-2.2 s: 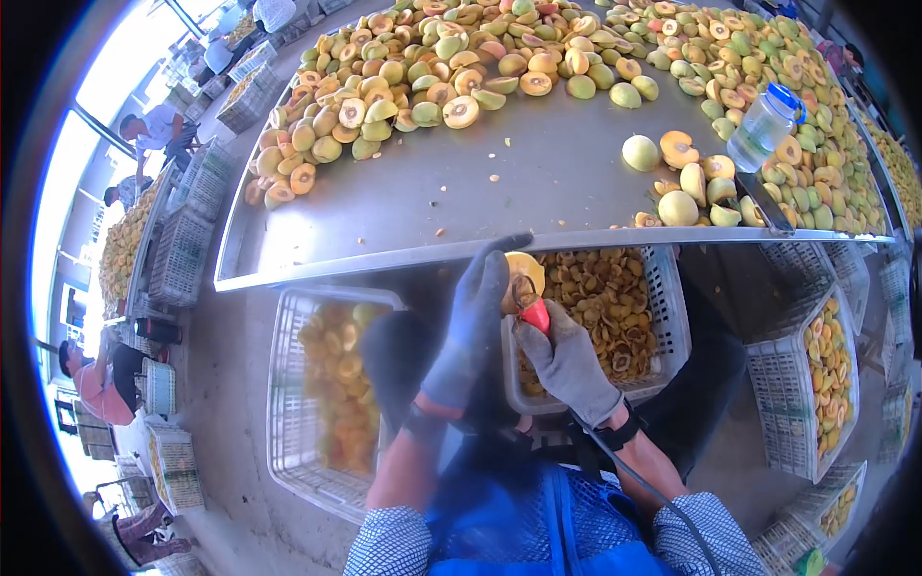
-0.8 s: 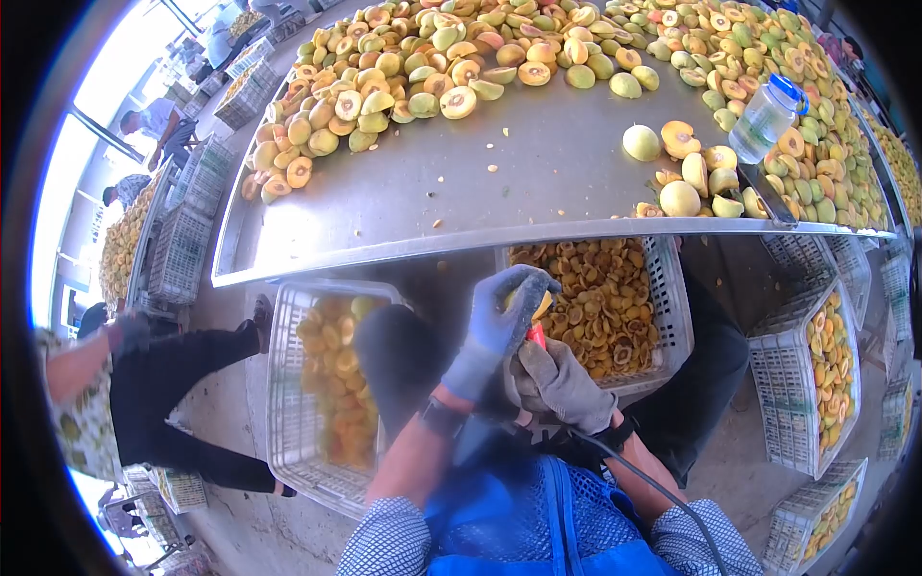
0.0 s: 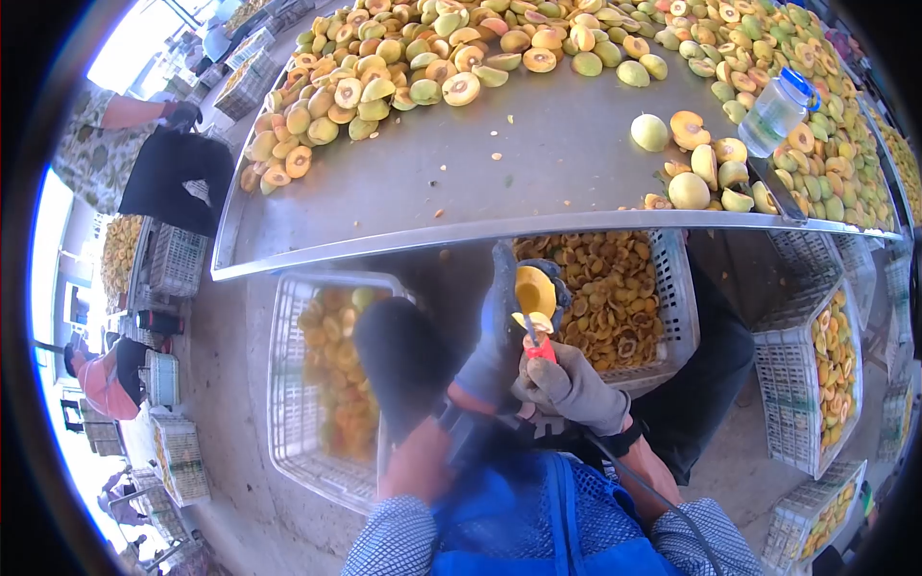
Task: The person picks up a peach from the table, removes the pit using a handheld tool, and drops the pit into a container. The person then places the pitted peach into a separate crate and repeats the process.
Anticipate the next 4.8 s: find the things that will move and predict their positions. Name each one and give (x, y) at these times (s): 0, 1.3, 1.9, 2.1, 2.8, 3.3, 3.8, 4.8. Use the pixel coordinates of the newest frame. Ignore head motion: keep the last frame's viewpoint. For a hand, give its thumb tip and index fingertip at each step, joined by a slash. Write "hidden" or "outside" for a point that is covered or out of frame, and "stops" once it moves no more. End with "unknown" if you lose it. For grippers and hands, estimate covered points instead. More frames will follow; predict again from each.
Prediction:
red-handled pitting tool: (537, 344) (587, 290) (565, 310) (560, 307) (563, 312) (564, 306) (563, 322) (573, 312)
yellow-orange peach half: hidden (481, 146) (535, 284) (546, 282) (557, 282) (546, 282) (534, 276) (548, 289)
left hand: (499, 254)/(547, 270) (492, 149)/(473, 125) (494, 249)/(539, 256) (509, 256)/(545, 256) (540, 261)/(556, 259) (524, 260)/(541, 258) (529, 264)/(532, 253) (552, 277)/(549, 265)
right hand: (537, 360)/(532, 384) (578, 300)/(572, 315) (553, 328)/(556, 327) (551, 328)/(556, 317) (553, 323)/(554, 320) (548, 321)/(545, 327) (560, 334)/(548, 360) (574, 319)/(551, 347)

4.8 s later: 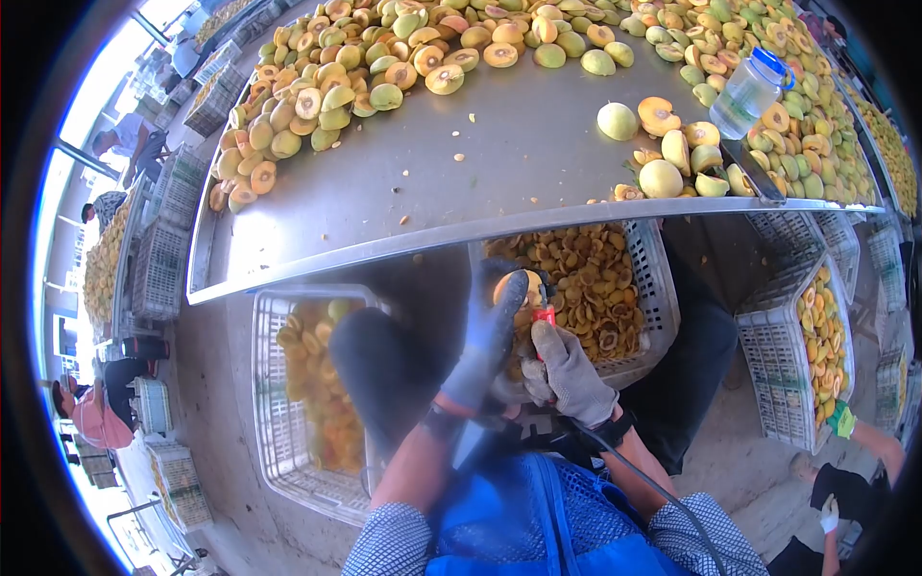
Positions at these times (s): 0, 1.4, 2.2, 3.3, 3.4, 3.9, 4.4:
red-handled pitting tool: (545, 314) (539, 332) (527, 350) (560, 345) (573, 314) (542, 328) (536, 300)
yellow-orange peach half: (519, 291) (530, 301) (528, 321) (454, 304) (359, 308) hidden hidden
green-skinned peach half: (385, 96) (385, 96) (385, 96) (385, 96) (385, 96) (386, 94) (405, 158)
left hand: (521, 278)/(518, 265) (538, 293)/(545, 282) (543, 307)/(551, 308) (394, 273)/(450, 269) (338, 290)/(350, 280) (387, 96)/(375, 77) (369, 132)/(403, 125)
right hand: (546, 321)/(525, 350) (525, 347)/(516, 382) (525, 363)/(520, 396) (558, 346)/(548, 372) (575, 327)/(560, 355) (533, 343)/(536, 356) (529, 313)/(527, 325)

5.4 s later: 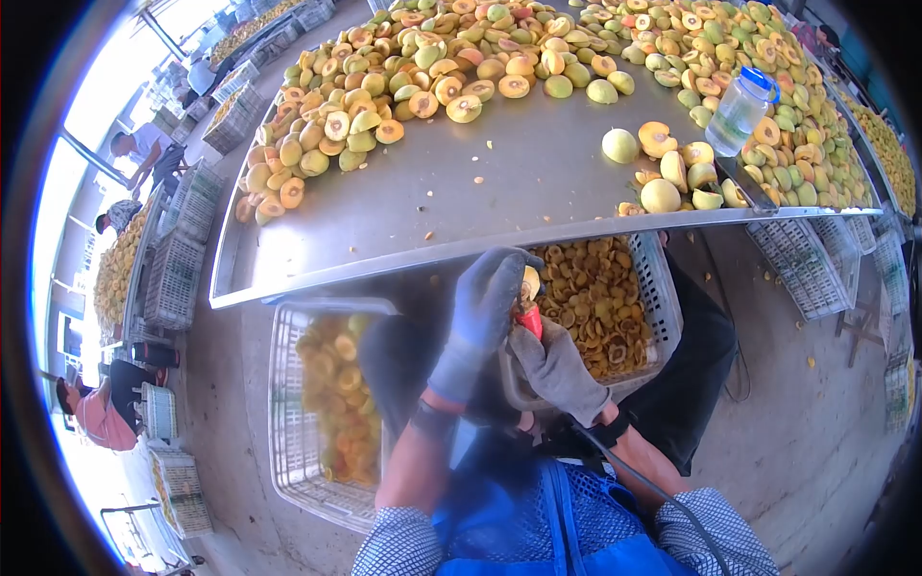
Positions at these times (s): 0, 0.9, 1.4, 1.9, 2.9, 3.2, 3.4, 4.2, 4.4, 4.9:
red-handled pitting tool: (530, 318) (526, 336) (531, 327) (534, 330) (560, 360) hidden hidden hidden hidden hidden
green-skinned peach half: (527, 285) (534, 312) (541, 298) (535, 288) hidden hidden hidden hidden hidden hidden
bunch of peach halves: hidden hidden hidden (361, 131) (356, 127) (365, 141) (402, 169) (385, 203) (405, 194) (428, 172)
left hand: (513, 260)/(531, 261) (542, 289)/(552, 299) (541, 274)/(558, 281) (503, 252)/(546, 265) (339, 95)/(319, 98) (364, 117)/(357, 118) (389, 134)/(384, 126) (356, 148)/(351, 145) (389, 61)/(379, 59) (457, 66)/(456, 63)
right hand: (513, 330)/(511, 335) (518, 348)/(516, 378) (538, 334)/(522, 371) (519, 345)/(520, 369) (555, 376)/(561, 368) (538, 353)/(546, 329) (533, 330)/(542, 308) (528, 304)/(537, 282) (535, 302)/(545, 281) (553, 300)/(563, 282)

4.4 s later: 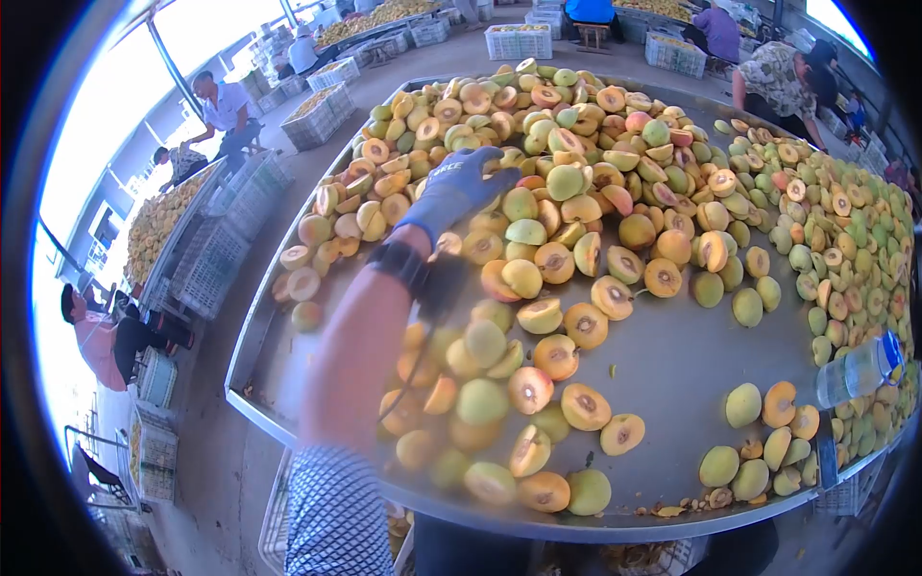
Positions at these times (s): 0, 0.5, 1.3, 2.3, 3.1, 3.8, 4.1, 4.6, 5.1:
red-handled pitting tool: hidden hidden hidden hidden (624, 562) outside outside outside outside
pale yellow-green peach half: hidden hidden hidden (735, 369) (730, 473) outside outside outside outside
bunch of peach halves: (490, 396) (525, 381) (605, 378) (591, 411) (526, 345) stops
left hand: (517, 185)/(500, 167) (617, 251)/(613, 235) (753, 258)/(742, 233) (737, 383)/(742, 364) (712, 498)/(750, 472) outside/(603, 565) outside outside/(605, 571) outside
right hand: (584, 514)/(601, 490) (601, 513)/(617, 491) (615, 523)/(632, 503) (604, 556)/(619, 535) (611, 575)/(598, 572) outside outside outside outside

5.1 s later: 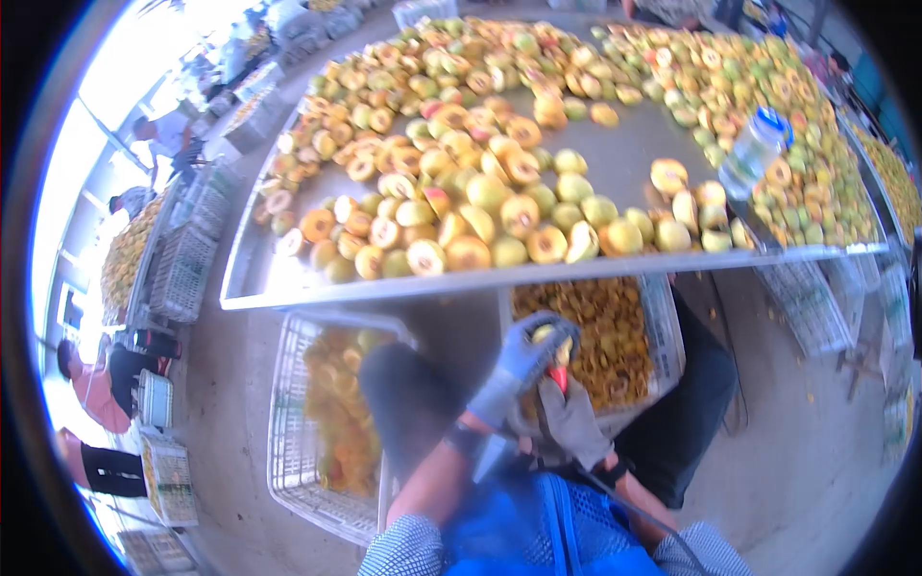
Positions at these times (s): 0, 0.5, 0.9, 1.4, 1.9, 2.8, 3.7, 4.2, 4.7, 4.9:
red-handled pitting tool: (558, 374) (552, 373) (541, 378) (545, 376) (593, 357) (561, 343) (534, 356) (536, 369) (544, 376) (580, 354)
pale yellow-green peach half: (553, 343) (549, 340) (549, 352) (557, 354) (363, 322) hidden hidden hidden hidden hidden
orange peach half: (467, 255) (467, 255) (467, 255) (467, 255) (467, 255) (451, 252) (523, 331) (528, 341) (543, 341) (479, 335)
left hand: (568, 329)/(573, 330) (572, 333)/(574, 332) (572, 348)/(573, 348) (549, 324)/(573, 333) (378, 315)/(364, 301) (440, 240)/(425, 234) (520, 309)/(528, 305) (534, 321)/(538, 328) (513, 303)/(544, 316) (456, 303)/(481, 313)
right hand: (545, 382)/(538, 392) (542, 383)/(525, 397) (534, 388)/(524, 411) (548, 382)/(531, 410) (593, 364)/(579, 387) (553, 353)/(548, 367) (523, 368)/(527, 361) (520, 378)/(516, 394) (556, 385)/(557, 390) (582, 373)/(571, 398)

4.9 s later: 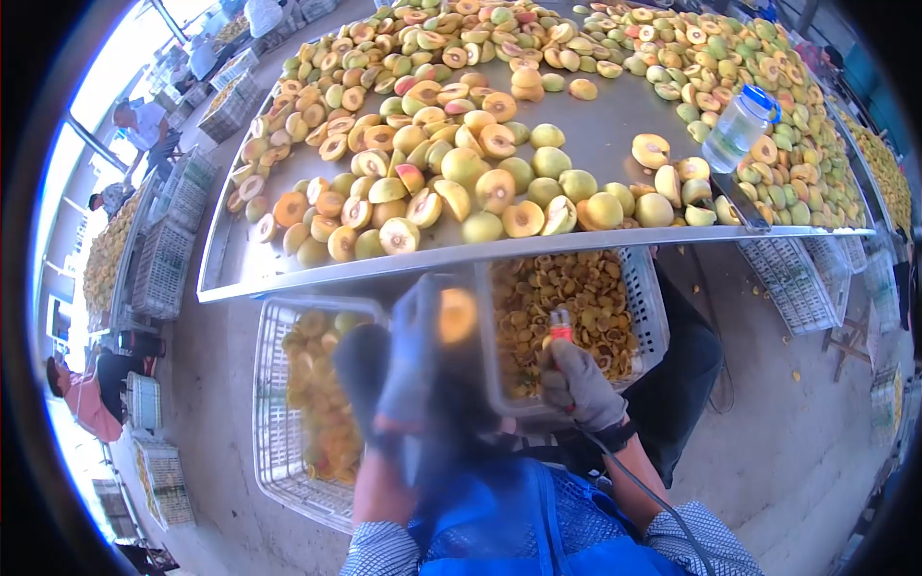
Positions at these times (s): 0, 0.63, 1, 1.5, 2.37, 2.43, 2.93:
red-handled pitting tool: (560, 331) (553, 348) (519, 301) (519, 319) (523, 337) (519, 340) (558, 342)
yellow-orange peach half: (452, 199) (454, 199) (469, 242) (505, 290) (525, 307) (527, 312) (499, 302)
left hand: (429, 281)/(456, 291) (445, 207)/(450, 181) (475, 243)/(461, 210) (490, 273)/(501, 265) (536, 284)/(542, 289) (532, 285)/(543, 295) (479, 279)/(494, 280)
right hand: (563, 351)/(552, 378) (543, 355)/(538, 374) (508, 319)/(510, 317) (509, 334)/(519, 324) (519, 349)/(510, 379) (520, 353)/(510, 382) (557, 350)/(547, 366)

